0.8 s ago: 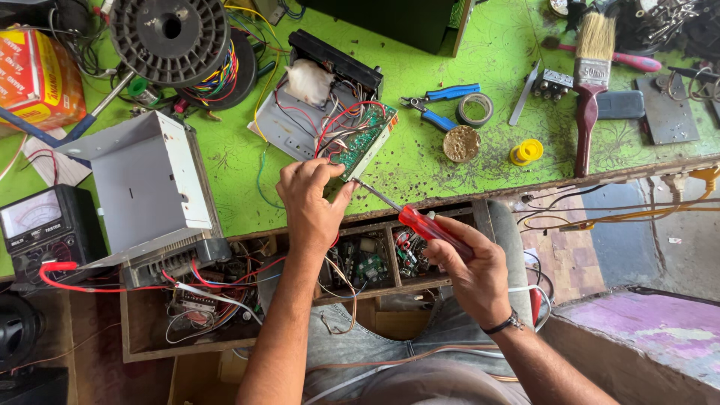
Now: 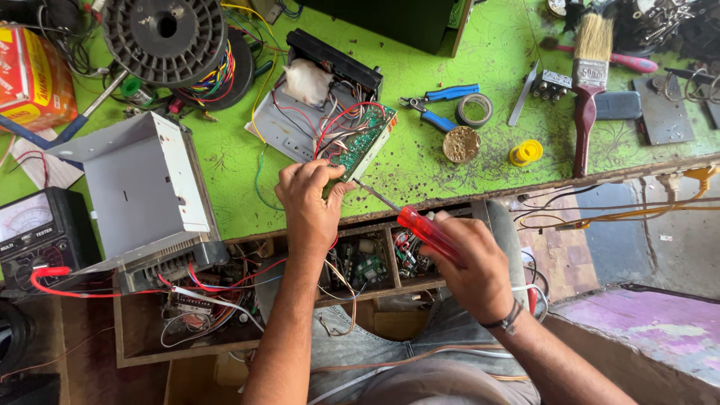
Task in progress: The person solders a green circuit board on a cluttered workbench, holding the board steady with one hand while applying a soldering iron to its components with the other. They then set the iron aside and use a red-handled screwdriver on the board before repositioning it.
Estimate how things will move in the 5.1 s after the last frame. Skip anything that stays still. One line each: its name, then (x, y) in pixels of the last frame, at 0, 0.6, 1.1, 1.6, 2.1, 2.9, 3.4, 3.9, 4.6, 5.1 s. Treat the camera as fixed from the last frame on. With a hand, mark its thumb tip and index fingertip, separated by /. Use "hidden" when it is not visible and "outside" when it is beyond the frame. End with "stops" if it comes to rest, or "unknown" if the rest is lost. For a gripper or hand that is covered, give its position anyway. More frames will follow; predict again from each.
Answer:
red-handled screwdriver: (414, 222) (414, 217) (417, 216) (414, 221) (419, 214) (521, 150) (500, 91) (495, 85) stops
left hand: (353, 185)/(340, 171) (353, 182)/(342, 165) (353, 182)/(342, 166) (354, 183)/(342, 167) (354, 182)/(343, 166) (347, 162)/(336, 156) (340, 148)/(331, 153) (338, 155)/(331, 155) (339, 158)/(331, 158) (341, 159)/(330, 161)
right hand: (426, 250)/(439, 218) (433, 249)/(460, 209) (442, 244)/(464, 203) (433, 248)/(451, 210) (444, 239)/(463, 201) (526, 174)/(548, 154) (498, 116)/(517, 88) (349, 162)/(353, 152) (350, 165)/(349, 154) (363, 159)/(365, 150)

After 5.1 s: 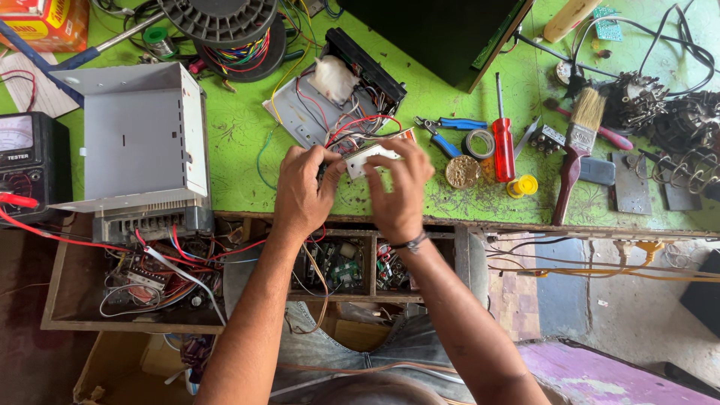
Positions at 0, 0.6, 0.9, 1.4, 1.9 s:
red-handled screwdriver: (502, 130) (502, 130) (502, 130) (516, 123) (472, 206)
left hand: (346, 163)/(334, 163) (344, 160)/(335, 160) (350, 159)/(335, 158) (365, 172)/(342, 154) (367, 173)/(340, 158)
right hand: (366, 168)/(371, 160) (391, 164)/(400, 148) (438, 149)/(449, 133) (523, 131)/(537, 122) (487, 239)/(492, 218)

